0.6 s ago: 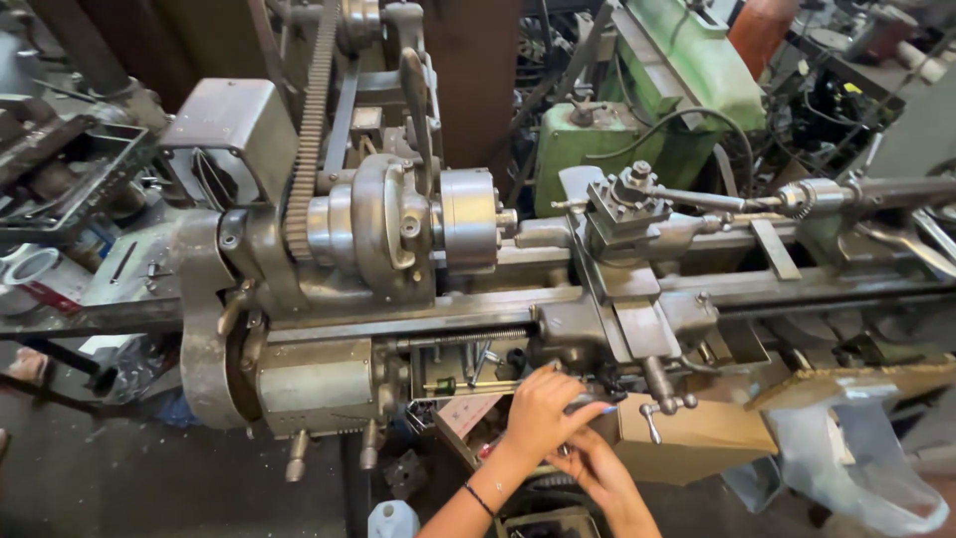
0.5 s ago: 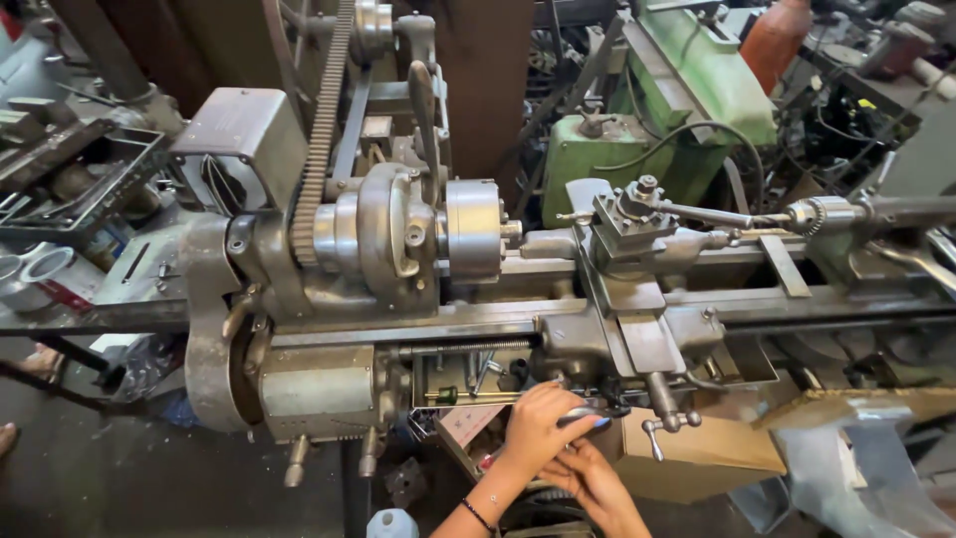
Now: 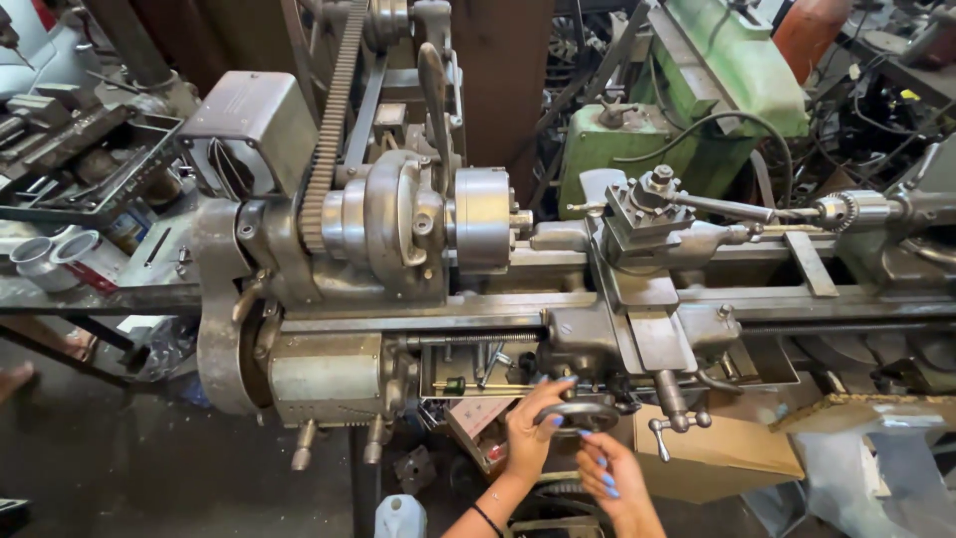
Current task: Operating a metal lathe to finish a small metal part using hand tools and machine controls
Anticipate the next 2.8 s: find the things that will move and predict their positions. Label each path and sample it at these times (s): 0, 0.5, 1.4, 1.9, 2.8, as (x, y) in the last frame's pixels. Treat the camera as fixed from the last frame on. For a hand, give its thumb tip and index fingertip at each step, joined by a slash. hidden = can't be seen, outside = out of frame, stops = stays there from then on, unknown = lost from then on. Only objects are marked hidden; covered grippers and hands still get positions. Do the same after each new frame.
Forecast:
metal lathe carriage handwheel: (577, 415) (560, 421) (575, 427) (590, 419) (607, 419)
left hand: (557, 416)/(567, 408) (499, 410)/(518, 389) (496, 424)/(495, 403) (485, 466)/(487, 453) (509, 442)/(511, 417)
right hand: (585, 435)/(603, 461) (523, 429)/(538, 455) (563, 445)/(573, 470) (606, 439)/(620, 462) (621, 447)/(616, 484)

